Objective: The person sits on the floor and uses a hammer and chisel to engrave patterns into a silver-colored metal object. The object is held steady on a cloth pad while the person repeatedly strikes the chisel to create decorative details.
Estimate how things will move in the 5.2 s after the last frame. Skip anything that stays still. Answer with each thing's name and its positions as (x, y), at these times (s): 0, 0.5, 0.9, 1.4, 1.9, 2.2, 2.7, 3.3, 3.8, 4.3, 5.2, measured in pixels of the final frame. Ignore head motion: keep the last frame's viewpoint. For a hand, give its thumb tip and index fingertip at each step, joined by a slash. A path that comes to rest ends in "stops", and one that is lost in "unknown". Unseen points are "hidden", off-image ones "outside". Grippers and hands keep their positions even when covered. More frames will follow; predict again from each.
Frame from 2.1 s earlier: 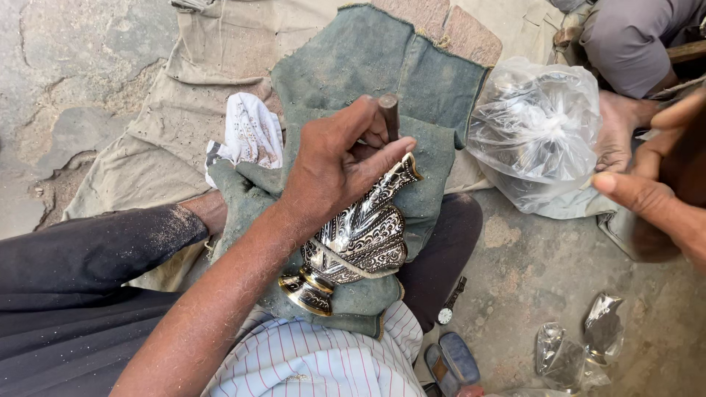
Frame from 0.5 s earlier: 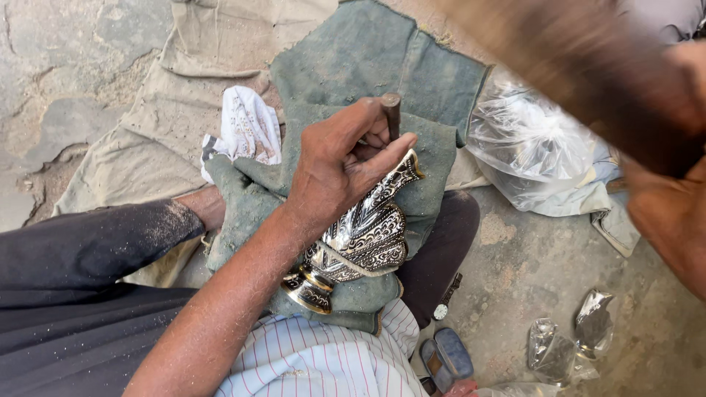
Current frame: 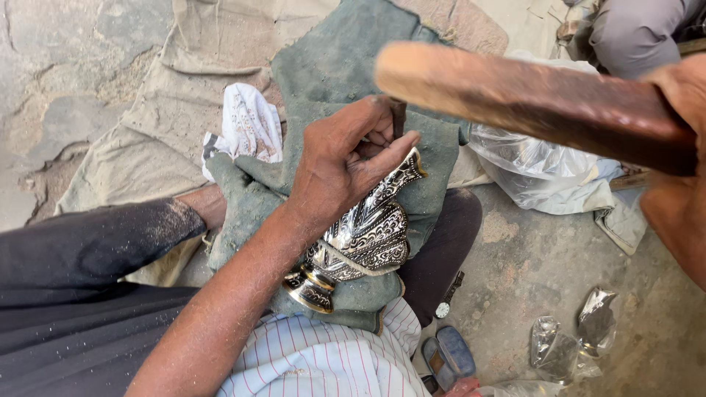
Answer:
steel chisel: (398, 121) (398, 116) (392, 115) (385, 122) (385, 131) (435, 147) (415, 147) (430, 163) (447, 178) (461, 172) (467, 182)
wooden mallet stick: (546, 101) (553, 63) (642, 57) (561, 50) (563, 89) (623, 197) (571, 134) (613, 142) (553, 206) (597, 244) (575, 237)
left hand: (411, 142)/(391, 131) (413, 142)/(394, 128) (411, 144)/(382, 140) (409, 143)/(374, 146) (407, 152)/(398, 130) (429, 179)/(432, 136) (419, 173)/(424, 133) (434, 189)/(446, 152) (438, 199)/(464, 167) (445, 198)/(467, 161) (448, 195)/(482, 165)
right hand: (640, 148)/(638, 82) (622, 141)/(628, 81) (619, 145)/(633, 90) (600, 126)/(620, 78) (549, 165)/(574, 130) (532, 245)/(556, 204) (604, 215)/(600, 183) (603, 207)/(611, 182) (579, 236)/(607, 211) (524, 250)/(549, 235) (514, 282)/(540, 270)

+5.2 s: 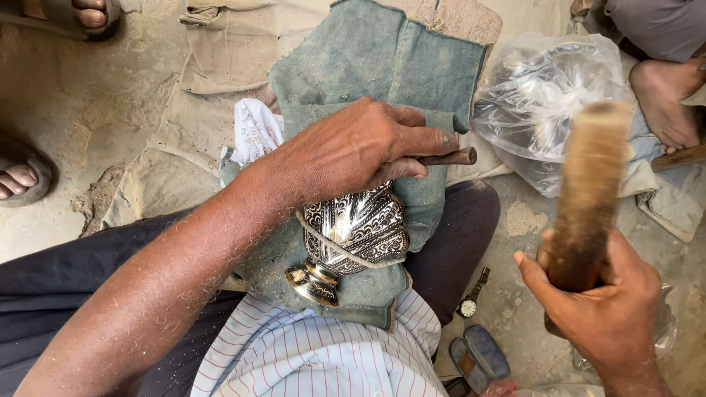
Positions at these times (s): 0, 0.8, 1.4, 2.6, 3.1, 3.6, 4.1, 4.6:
steel chisel: (441, 159) (435, 154) (428, 147) (436, 152) (437, 155) (434, 161) (422, 164) (388, 266)
wooden mallet stick: (585, 210) (534, 207) (545, 187) (594, 172) (631, 201) (637, 267) (514, 206) (433, 305)
left hand: (423, 173)/(455, 139) (424, 174)/(455, 134) (416, 168)/(438, 130) (424, 171)/(444, 132) (426, 175)/(442, 141) (422, 178)/(444, 144) (416, 180)/(428, 145) (309, 285)/(322, 266)
right hand: (523, 265)/(550, 250) (522, 257)/(549, 245) (553, 250)/(578, 240) (565, 230)/(594, 220) (555, 242)/(583, 211) (556, 270)/(577, 262) (516, 272)/(534, 261) (443, 298)/(455, 272)

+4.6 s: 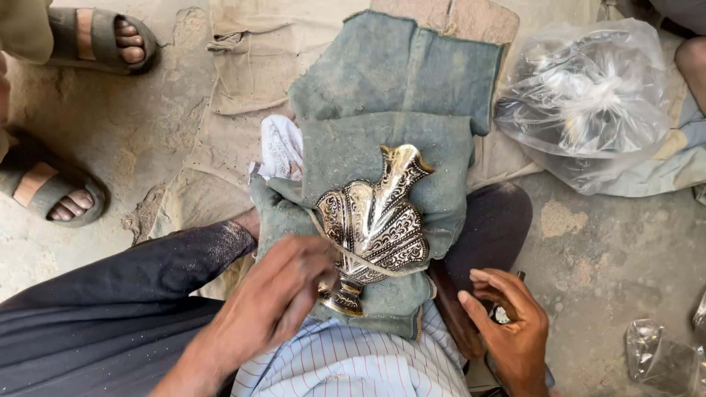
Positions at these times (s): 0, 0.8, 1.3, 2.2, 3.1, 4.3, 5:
steel chisel: (395, 262) (362, 383) (371, 368) (356, 188) (432, 162) (427, 150) (456, 177)
wooden mallet stick: (450, 307) hidden hidden hidden (681, 198) (684, 227) (695, 316)
engraved silver vase: (373, 229) (387, 246) (388, 241) (391, 236) stops
left hand: (320, 283)/(331, 263) (360, 350)/(384, 323) (368, 356)/(389, 314) (363, 222)/(367, 204) (412, 183)/(443, 147) (415, 171)/(439, 138) (428, 186)/(470, 167)
right hand: (461, 299)/(472, 272) (432, 291)/(437, 258) unknown

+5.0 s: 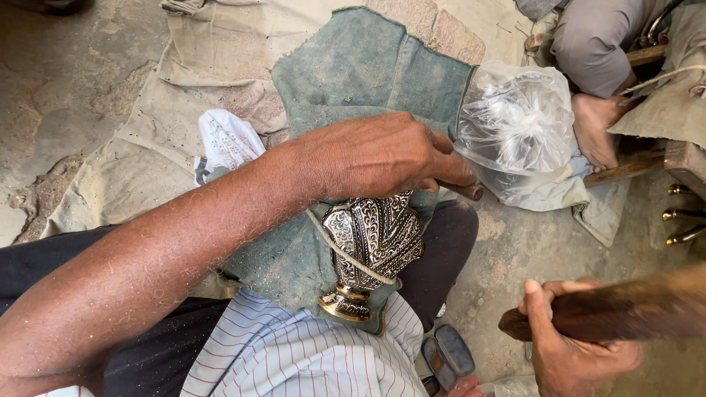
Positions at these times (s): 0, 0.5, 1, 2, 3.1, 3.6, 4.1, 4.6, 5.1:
steel chisel: (461, 189) (441, 145) (445, 156) (444, 161) (449, 175) (452, 182) (457, 173) (428, 157) (382, 130)
wooden mallet stick: (623, 310) (550, 252) (580, 203) (541, 208) (545, 209) (650, 252) (629, 276) (583, 207) (653, 185)
left hand: (433, 194)/(475, 181) (429, 169)/(442, 128) (430, 176)/(451, 142) (432, 178)/(462, 147) (427, 190)/(462, 164) (426, 193)/(460, 170) (431, 192)/(471, 164) (426, 181)/(446, 150) (397, 162)/(381, 139)
right hand: (522, 280)/(543, 280) (508, 287)/(522, 258) (579, 255)/(602, 240) (563, 241)/(579, 230) (558, 238)/(575, 231) (563, 245)/(576, 237) (564, 246)/(593, 242) (532, 250)/(550, 236) (581, 212)/(598, 202)

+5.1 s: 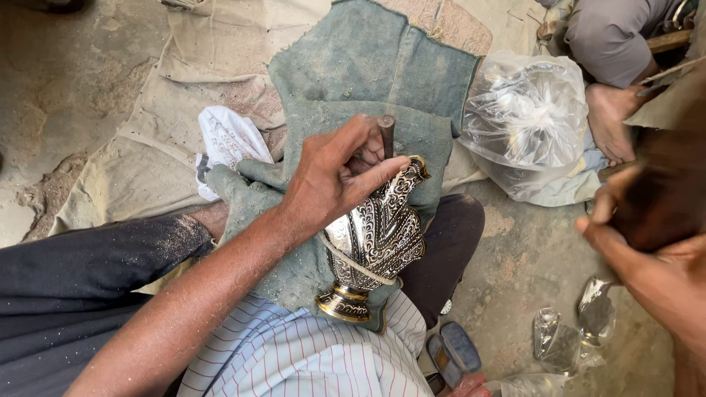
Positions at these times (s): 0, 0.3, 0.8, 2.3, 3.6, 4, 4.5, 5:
steel chisel: (387, 138) (397, 144) (407, 142) (414, 153) (425, 152) (423, 157) (408, 141) (389, 155)
wooden mallet stick: (664, 193) (566, 129) (563, 121) (657, 116) (675, 142) (619, 133) (600, 133) (526, 153)
left hand: (403, 170)/(387, 147) (405, 174)/(400, 134) (409, 174)/(407, 133) (410, 182)/(417, 142) (416, 180)/(430, 136) (418, 181)/(432, 140) (410, 172)/(418, 129) (399, 173)/(401, 141)
right hand: (590, 219)/(607, 209) (637, 191)/(631, 173) (619, 181)/(618, 138) (611, 215)/(607, 172) (608, 216)/(619, 212) (609, 213)/(619, 184) (611, 205)/(619, 176) (613, 205)/(614, 195)

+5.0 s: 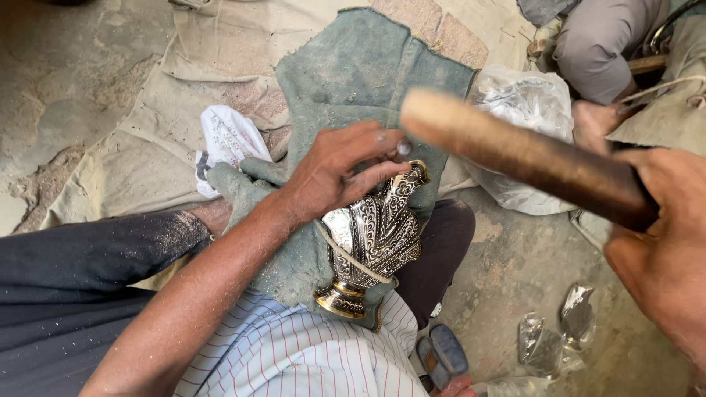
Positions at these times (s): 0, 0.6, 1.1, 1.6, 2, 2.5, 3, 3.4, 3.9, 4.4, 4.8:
steel chisel: (399, 152) (473, 187) (479, 190) (471, 192) (471, 197) (475, 204) (474, 208) (475, 209) (475, 211) (470, 211) (484, 205)
wooden mallet stick: (529, 158) (565, 246) (535, 255) (529, 255) (518, 251) (576, 289) (573, 289) (582, 315) (579, 319) (517, 275) (556, 304)
left hand: (409, 170)/(413, 138) (456, 191)/(490, 174) (455, 196)/(497, 176) (448, 204)/(492, 182) (447, 207)/(490, 185) (447, 211)/(495, 192) (444, 212)/(493, 195) (445, 211)/(496, 198) (447, 210)/(496, 199) (445, 204)/(493, 199) (451, 213)/(499, 195)
right hand: (612, 212)/(614, 202) (507, 292)/(535, 269) (491, 293)/(516, 279) (486, 289)/(508, 282) (482, 289)/(502, 286) (478, 287)/(496, 289) (480, 296)/(497, 292) (482, 290)/(505, 288) (474, 297)/(497, 294) (466, 301)/(488, 300) (467, 301)/(490, 290)

